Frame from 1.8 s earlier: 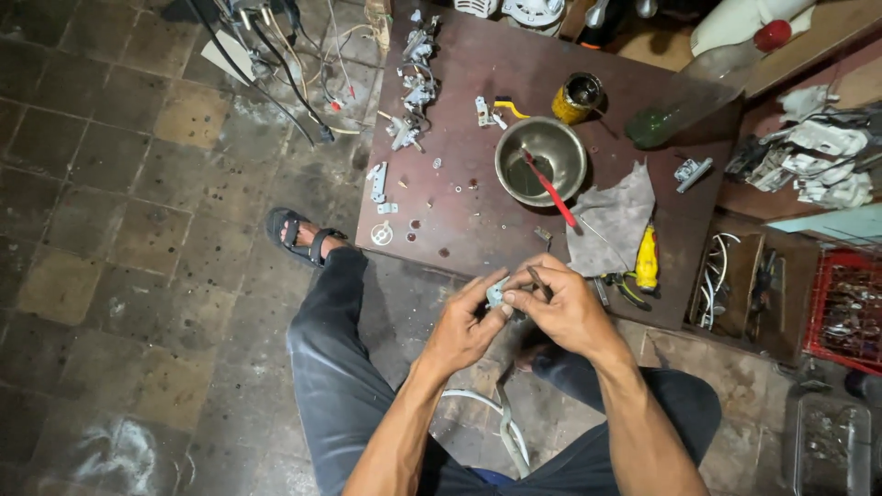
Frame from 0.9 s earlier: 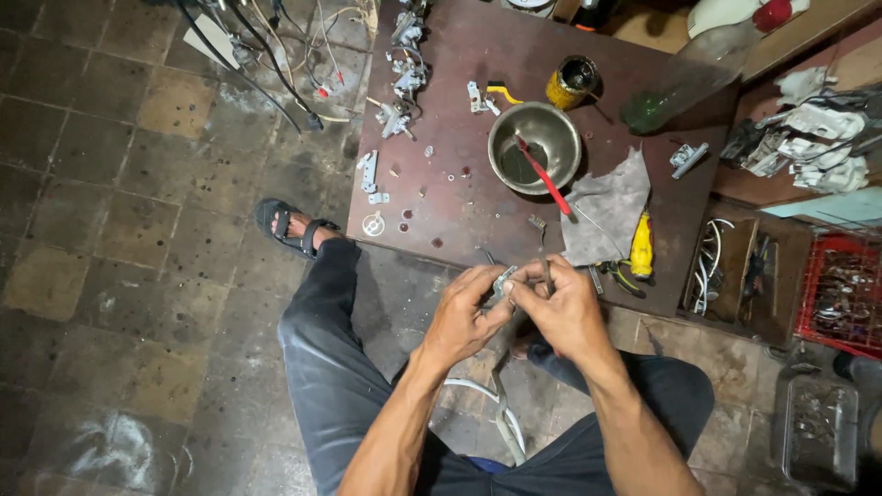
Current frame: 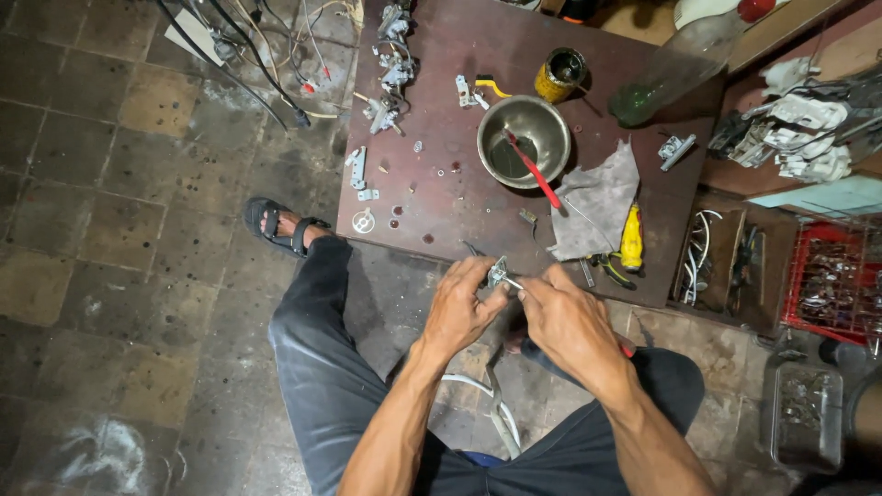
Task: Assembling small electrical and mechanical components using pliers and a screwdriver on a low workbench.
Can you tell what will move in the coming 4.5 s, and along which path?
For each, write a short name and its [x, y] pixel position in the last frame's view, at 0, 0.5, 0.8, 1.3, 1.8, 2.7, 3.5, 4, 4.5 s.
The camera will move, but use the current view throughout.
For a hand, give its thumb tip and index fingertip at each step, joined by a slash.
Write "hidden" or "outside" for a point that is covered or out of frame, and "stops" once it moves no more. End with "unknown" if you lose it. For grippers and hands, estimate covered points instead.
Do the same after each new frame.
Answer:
grey metal valve assembly with wire: [496, 274] [498, 278] [500, 281] [501, 287] [508, 290] [486, 311] [482, 324] [484, 326] [483, 332]
red-handled screwdriver: [565, 313] [570, 316] [575, 314] [574, 322] [574, 326] [518, 331] [507, 342] [533, 381] [530, 381]
left hand: [508, 288]/[501, 266] [509, 292]/[504, 271] [511, 294]/[506, 273] [514, 301]/[506, 279] [520, 305]/[513, 280] [501, 330]/[481, 297] [491, 342]/[476, 312] [494, 345]/[479, 316] [494, 346]/[481, 321]
right hand: [527, 298]/[520, 290] [531, 299]/[520, 291] [531, 301]/[532, 299] [531, 308]/[537, 299] [538, 307]/[538, 309] [514, 346]/[521, 332] [500, 346]/[507, 339] [506, 341]/[501, 352] [486, 360]/[502, 342]

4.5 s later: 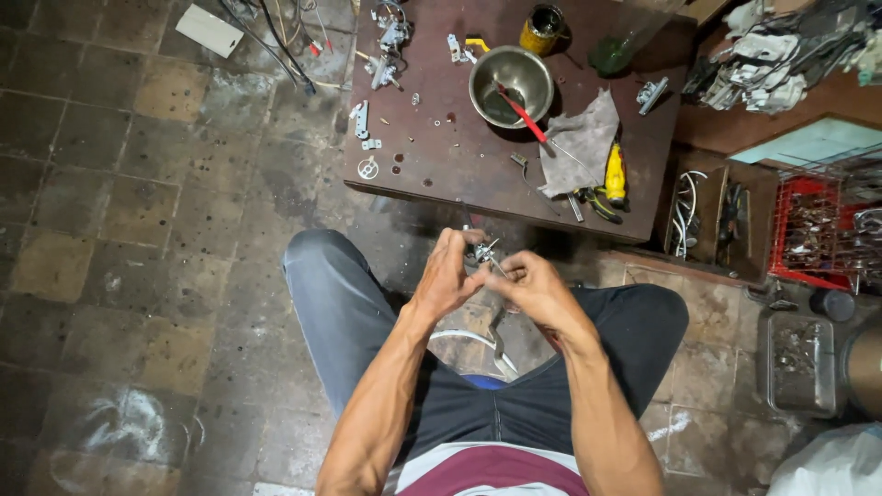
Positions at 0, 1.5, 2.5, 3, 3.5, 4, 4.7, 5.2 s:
grey metal valve assembly with wire: [481, 254] [473, 241] [441, 246] [445, 245] [445, 245] [440, 244] [433, 225] [423, 243]
red-handled screwdriver: [526, 302] [539, 341] [479, 306] [487, 301] [477, 312] [471, 326] [504, 306] [488, 316]
left hand: [491, 267]/[478, 243] [479, 249]/[459, 228] [406, 216]/[420, 220] [404, 212]/[423, 217] [404, 211]/[423, 215] [401, 211]/[418, 215] [404, 219]/[417, 212] [391, 225]/[406, 220]
right hand: [485, 281]/[499, 272] [529, 289]/[519, 302] [482, 328]/[478, 298] [482, 322]/[477, 287] [479, 326]/[474, 305] [473, 319]/[457, 307] [507, 329]/[499, 294] [490, 329]/[484, 303]

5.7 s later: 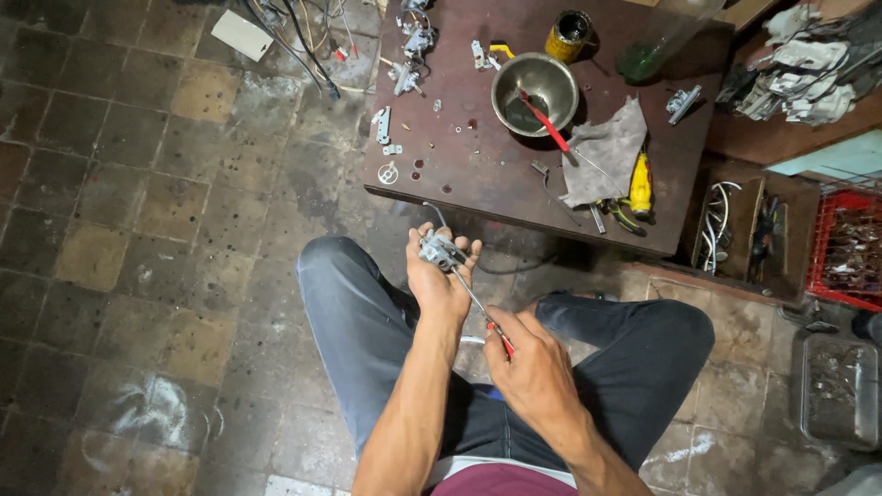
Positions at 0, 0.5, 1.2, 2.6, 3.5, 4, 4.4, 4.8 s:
grey metal valve assembly with wire: [441, 251] [441, 251] [468, 257] [405, 235] [458, 249] [486, 283] [485, 288] [476, 285]
red-handled screwdriver: [493, 327] [487, 313] [483, 335] [516, 181] stops
left hand: [411, 232]/[425, 227] [426, 239]/[427, 221] [443, 238]/[459, 221] [386, 217]/[403, 212] [449, 224]/[468, 221] [483, 255]/[495, 257] [485, 258]/[498, 257] [479, 255]/[491, 248]
right hand: [494, 337]/[489, 311] [484, 335]/[484, 306] [492, 322]/[486, 344] [468, 161]/[474, 151] [499, 225]/[504, 213] [513, 257]/[524, 251] [503, 275]/[516, 247] [490, 270]/[501, 239]

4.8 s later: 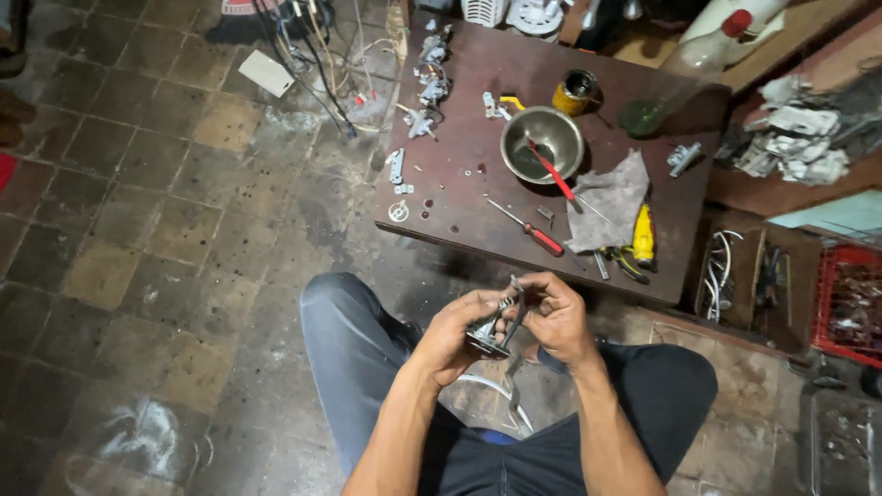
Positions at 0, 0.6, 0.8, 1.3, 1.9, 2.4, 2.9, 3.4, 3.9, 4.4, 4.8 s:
grey metal valve assembly with wire: [489, 331] [417, 294] [409, 296] [432, 303] [489, 333] [487, 335] [486, 334] [485, 334] [475, 323] [436, 298] [426, 292]
round spoked metal disc: [398, 211] [398, 211] [401, 220] [478, 250] [525, 307] [517, 315] [506, 319] [502, 319] [487, 304] [441, 262] [427, 254]
left hand: [494, 302]/[505, 294] [414, 274]/[423, 268] [402, 278]/[412, 273] [429, 280]/[441, 276] [497, 312]/[507, 309] [498, 315]/[508, 312] [490, 311]/[503, 312] [489, 307]/[501, 307] [475, 298]/[482, 296] [432, 272]/[445, 272] [421, 267]/[433, 265]
right hand: [504, 317]/[516, 287] [412, 235]/[416, 212] [410, 237]/[412, 223] [482, 263]/[483, 237] [539, 308]/[535, 292] [528, 315]/[529, 306] [518, 318]/[524, 313] [509, 318]/[514, 313] [495, 315]/[499, 309] [474, 228]/[478, 224] [454, 203]/[455, 199]

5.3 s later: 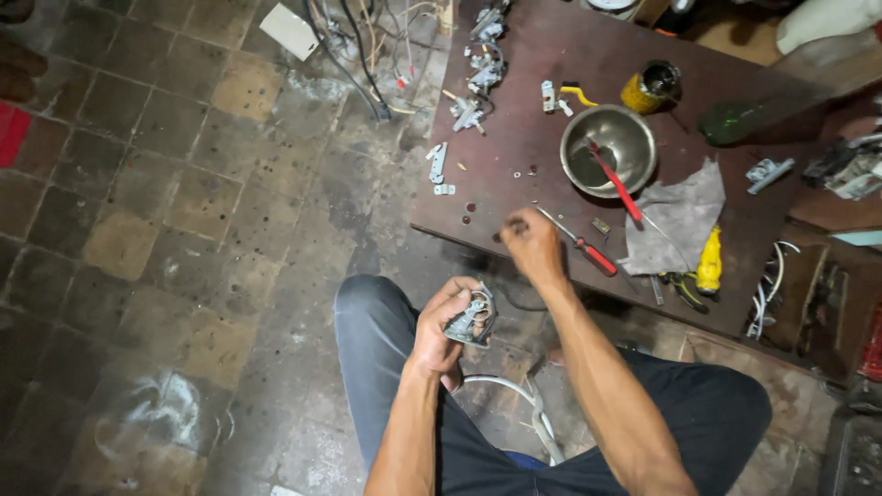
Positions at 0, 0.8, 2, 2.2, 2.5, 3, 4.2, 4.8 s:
grey metal valve assembly with wire: [470, 318] [469, 313] [490, 335] [492, 339] [498, 345] [486, 346] [509, 353] [512, 354]
small silver washer: [517, 174] [535, 158] hidden hidden hidden hidden hidden hidden
left hand: [464, 292]/[477, 286] [466, 286]/[478, 282] [488, 305]/[501, 294] [491, 311]/[502, 298] [496, 319]/[506, 304] [483, 317]/[501, 303] [515, 322]/[523, 310] [517, 324]/[524, 313]
right hand: [507, 233]/[507, 223] [522, 179]/[521, 183] [510, 327]/[510, 325] [517, 329]/[515, 322] [523, 340]/[521, 333] [568, 343]/[593, 331] [544, 373]/[533, 371] [540, 363]/[534, 354]

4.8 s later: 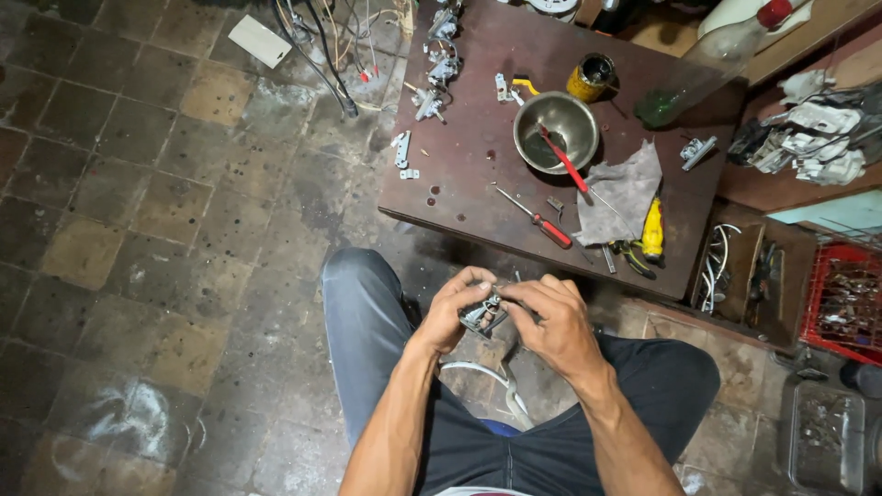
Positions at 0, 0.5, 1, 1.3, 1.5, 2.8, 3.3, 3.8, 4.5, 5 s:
right hand: [504, 304]/[497, 296] [506, 303]/[500, 301] [500, 307]/[509, 300] [504, 309]/[509, 301] [501, 307]/[513, 304] [513, 300]/[529, 304] [509, 307]/[522, 306] [504, 309]/[519, 309] [515, 308]/[522, 308] [608, 225]/[621, 209]

